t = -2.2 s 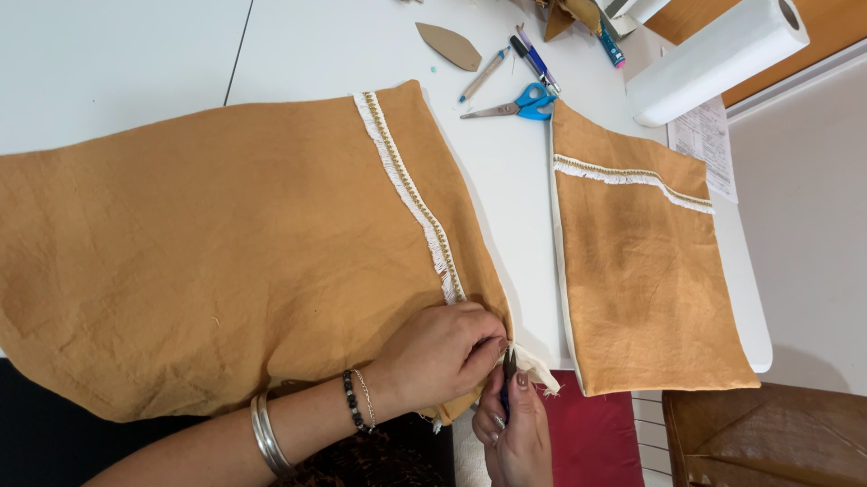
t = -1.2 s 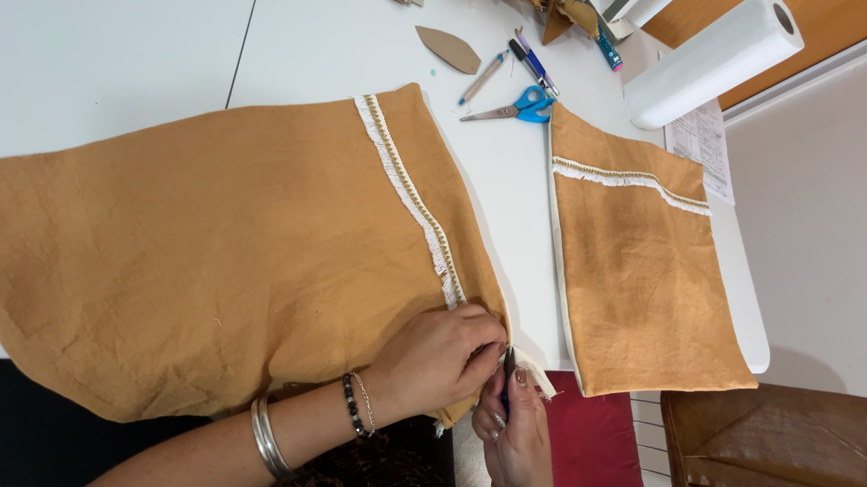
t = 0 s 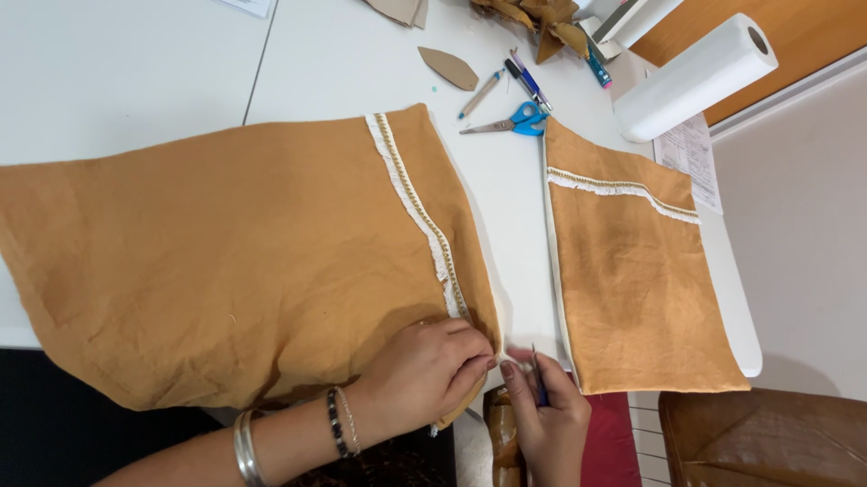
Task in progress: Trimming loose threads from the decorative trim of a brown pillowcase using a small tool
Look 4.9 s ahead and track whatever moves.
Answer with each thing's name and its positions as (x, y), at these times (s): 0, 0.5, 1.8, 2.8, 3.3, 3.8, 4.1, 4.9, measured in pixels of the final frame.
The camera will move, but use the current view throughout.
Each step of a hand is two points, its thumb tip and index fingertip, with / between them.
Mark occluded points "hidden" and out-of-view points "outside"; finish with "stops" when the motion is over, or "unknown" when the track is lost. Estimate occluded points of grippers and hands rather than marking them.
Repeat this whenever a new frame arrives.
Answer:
small blue-handled thread snips: (539, 380) (527, 399) (509, 387) (514, 383) (510, 378) stops
left hand: (491, 360)/(481, 366) (484, 368)/(466, 370) (504, 339)/(486, 353) (498, 348)/(487, 357) stops
right hand: (507, 370)/(514, 351) (498, 385)/(509, 371) (524, 381)/(491, 399) (522, 371)/(500, 396) (519, 371)/(495, 398) (515, 369)/(495, 395) (512, 367)/(505, 404) (521, 367)/(497, 388)

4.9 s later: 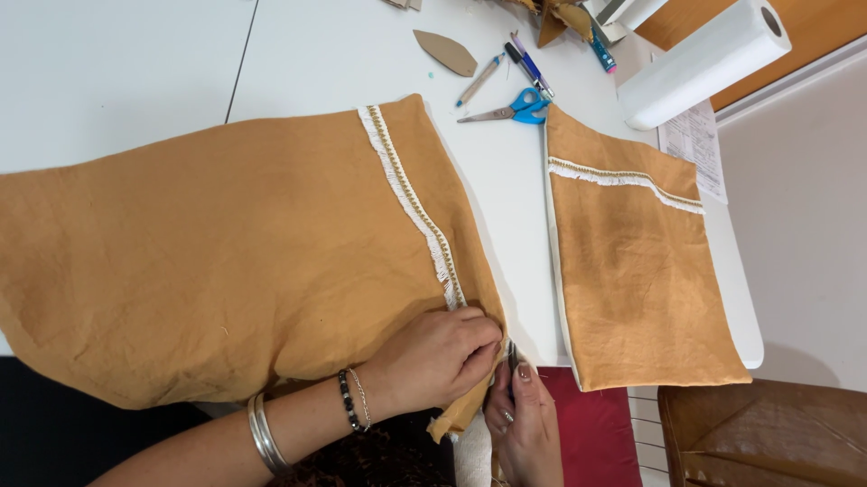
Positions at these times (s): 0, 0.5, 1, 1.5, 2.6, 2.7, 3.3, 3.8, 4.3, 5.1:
large brown pillowcase with white fringe trim: (257, 257) (256, 258) (258, 257) (242, 275) (265, 258) (266, 254) (262, 261) (261, 262) (260, 263) (258, 280)
small blue-handled thread snips: (512, 369) (509, 365) (520, 379) (529, 377) (533, 406) (512, 385) (503, 383) (504, 380) (507, 378) (542, 385)
left hand: (496, 349)/(480, 359) (496, 354)/(480, 363) (493, 352)/(483, 358) (447, 376)/(437, 379) (504, 341)/(487, 356) (505, 340)/(478, 357) (499, 340)/(468, 359) (497, 341)/(468, 359) (496, 346)/(470, 360) (473, 378)/(449, 387)
right hand: (523, 365)/(498, 386) (519, 362)/(498, 390) (523, 375)/(508, 374) (505, 367)/(507, 358) (554, 395)/(515, 392) (527, 386)/(491, 392) (520, 378)/(485, 397) (514, 375)/(488, 399) (518, 371)/(498, 399) (519, 366)/(520, 358)

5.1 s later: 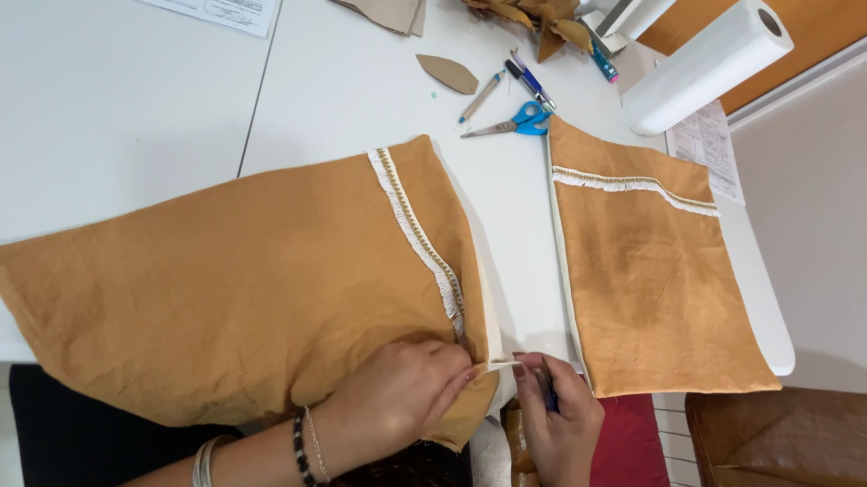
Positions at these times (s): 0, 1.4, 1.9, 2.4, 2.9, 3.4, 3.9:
small blue-handled thread snips: (546, 387) (512, 394) (510, 386) (511, 382) (512, 379) (510, 378) (508, 372)
left hand: (475, 378)/(452, 388) (500, 345)/(482, 360) (497, 348)/(484, 360) (494, 353)/(490, 361) (494, 359)/(486, 366) stops
right hand: (522, 368)/(524, 361) (525, 385)/(495, 406) (521, 379)/(496, 403) (521, 376)/(504, 406) (517, 380)/(504, 411) (516, 386)/(496, 409) (512, 380)/(510, 413)

